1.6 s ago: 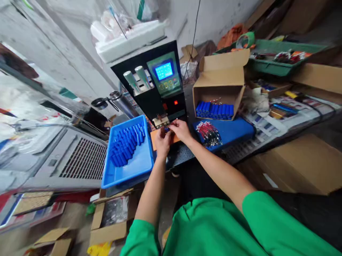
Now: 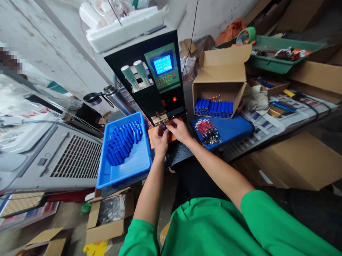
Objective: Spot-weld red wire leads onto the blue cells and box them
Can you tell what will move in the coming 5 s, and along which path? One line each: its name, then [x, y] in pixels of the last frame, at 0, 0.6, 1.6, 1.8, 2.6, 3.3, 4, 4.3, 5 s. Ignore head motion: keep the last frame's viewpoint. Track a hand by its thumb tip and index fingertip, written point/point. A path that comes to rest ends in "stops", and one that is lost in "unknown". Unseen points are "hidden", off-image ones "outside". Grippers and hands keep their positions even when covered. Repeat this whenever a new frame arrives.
blue cylindrical cell: [164, 128] [165, 129] [171, 128] [171, 126] [169, 128] [164, 130] stops
red wire lead: [166, 124] [169, 126] [174, 125] [169, 133] [172, 128] [172, 127] [170, 125] [167, 124] [166, 124]
left hand: [168, 128]/[166, 125] [169, 128]/[166, 126] [171, 138]/[171, 140] [171, 136]/[170, 138] [170, 130]/[168, 129] [168, 130]/[165, 127] stops
right hand: [167, 124]/[168, 126] [170, 124]/[175, 128] [169, 125]/[174, 128] [169, 130]/[172, 131] [171, 124]/[175, 127] [171, 124]/[175, 127] [170, 123]/[175, 127] [168, 122]/[172, 126] [164, 122]/[166, 126]

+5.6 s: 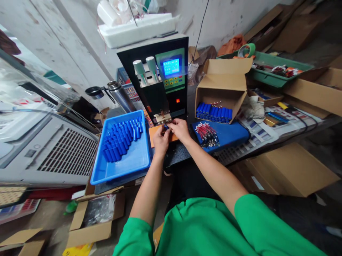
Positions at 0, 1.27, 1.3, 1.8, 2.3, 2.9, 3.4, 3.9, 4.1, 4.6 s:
blue cylindrical cell: [166, 128] [166, 128] [166, 128] [172, 128] [215, 114] [209, 110] [208, 110] [211, 106] [212, 106] hidden

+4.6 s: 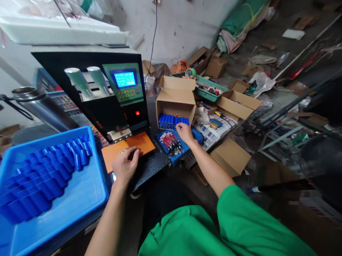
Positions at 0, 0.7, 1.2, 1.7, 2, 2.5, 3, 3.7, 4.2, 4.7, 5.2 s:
red wire lead: hidden hidden [177, 135] [189, 130] [189, 129] [149, 153] [146, 160] [145, 167] [141, 180] [150, 172] [151, 173]
left hand: [138, 150]/[137, 148] [138, 151]/[137, 149] [138, 151]/[138, 149] [137, 151]/[137, 149] [136, 152]/[136, 149] [147, 160]/[147, 158] [147, 163]/[146, 165] [146, 171]/[144, 174] [144, 185]/[142, 188] [90, 166]/[84, 162] [89, 160]/[83, 160]
right hand: [177, 126]/[174, 126] [173, 134]/[174, 137] [175, 134]/[176, 135] [187, 128]/[189, 132] [186, 127]/[188, 131] [149, 143]/[152, 145] [146, 150]/[148, 153] [145, 166]/[146, 166] [142, 181]/[144, 182] [144, 180]/[146, 181] [145, 181]/[147, 182]

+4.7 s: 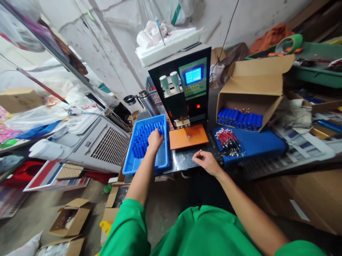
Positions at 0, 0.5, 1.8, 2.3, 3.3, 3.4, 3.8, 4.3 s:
red wire lead: [198, 154] [199, 155] [189, 127] [188, 127] [188, 127] [188, 127] [189, 128] [192, 128]
left hand: [162, 135]/[159, 132] [162, 132]/[159, 130] [189, 132]/[189, 128] [188, 132]/[188, 129] [188, 132]/[189, 129] [188, 132]/[189, 129] [189, 132]/[188, 128] [185, 132]/[184, 129]
right hand: [192, 158]/[194, 160] [193, 159]/[194, 161] [190, 125]/[190, 128] [187, 125]/[188, 128] [186, 125]/[187, 128] [186, 125]/[187, 127] [188, 128]/[190, 131] [190, 126]/[196, 132]

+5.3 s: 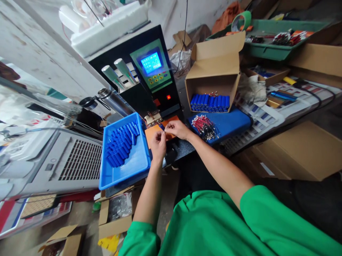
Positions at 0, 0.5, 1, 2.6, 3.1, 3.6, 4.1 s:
red wire lead: [166, 130] [169, 126] [168, 125] [161, 124] [160, 124] [161, 125] hidden
left hand: [164, 131]/[164, 134] [169, 135]/[167, 125] [161, 129]/[161, 126] [163, 130]/[163, 125] [163, 130]/[163, 126] stops
right hand: [164, 130]/[167, 131] [168, 123]/[171, 126] [166, 121]/[172, 125] [159, 122]/[163, 127] stops

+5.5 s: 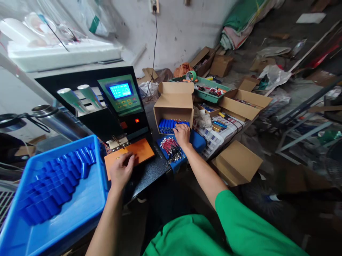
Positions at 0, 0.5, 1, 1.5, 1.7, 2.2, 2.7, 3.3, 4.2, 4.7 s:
red wire lead: hidden hidden [174, 139] [179, 124] [177, 125] [148, 152] [132, 169] [138, 159] [137, 154] [131, 151]
right hand: [174, 128]/[174, 124] [175, 128]/[175, 123] [173, 139]/[174, 142] [177, 124]/[178, 126] [174, 123]/[176, 126] [143, 148]/[146, 150] [129, 168]/[134, 170] [132, 161]/[134, 163] [138, 149]/[140, 153] [130, 149]/[133, 153]

